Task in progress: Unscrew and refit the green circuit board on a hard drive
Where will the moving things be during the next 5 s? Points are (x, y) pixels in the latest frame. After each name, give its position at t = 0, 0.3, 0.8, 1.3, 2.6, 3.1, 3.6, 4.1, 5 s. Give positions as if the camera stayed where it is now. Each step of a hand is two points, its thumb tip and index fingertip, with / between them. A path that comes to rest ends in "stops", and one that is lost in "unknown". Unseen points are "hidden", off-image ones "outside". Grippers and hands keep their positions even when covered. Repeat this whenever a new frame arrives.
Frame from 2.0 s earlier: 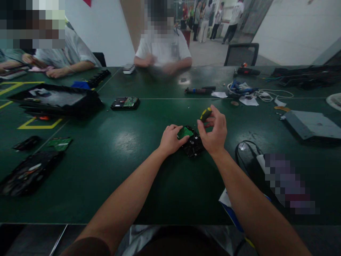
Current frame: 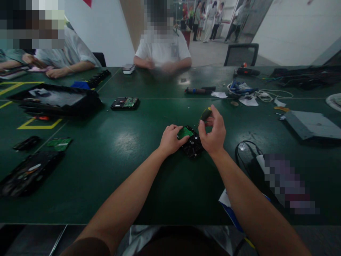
yellow and black screwdriver: (205, 115) (206, 117) (205, 116) (206, 117) (218, 118) (218, 120) (191, 127) (166, 129) (170, 136)
left hand: (188, 136)/(184, 126) (188, 136)/(184, 126) (188, 136)/(183, 126) (188, 136)/(184, 126) (188, 136)/(183, 126) (186, 133)/(181, 123) (185, 130)/(186, 121) (167, 131)/(168, 127) (175, 142)/(174, 133)
right hand: (201, 122)/(212, 106) (201, 122)/(211, 106) (201, 123)/(211, 106) (201, 123)/(212, 106) (212, 118)/(231, 104) (214, 117)/(228, 111) (187, 128)/(192, 123) (206, 127)/(205, 126) (204, 124)/(204, 126)

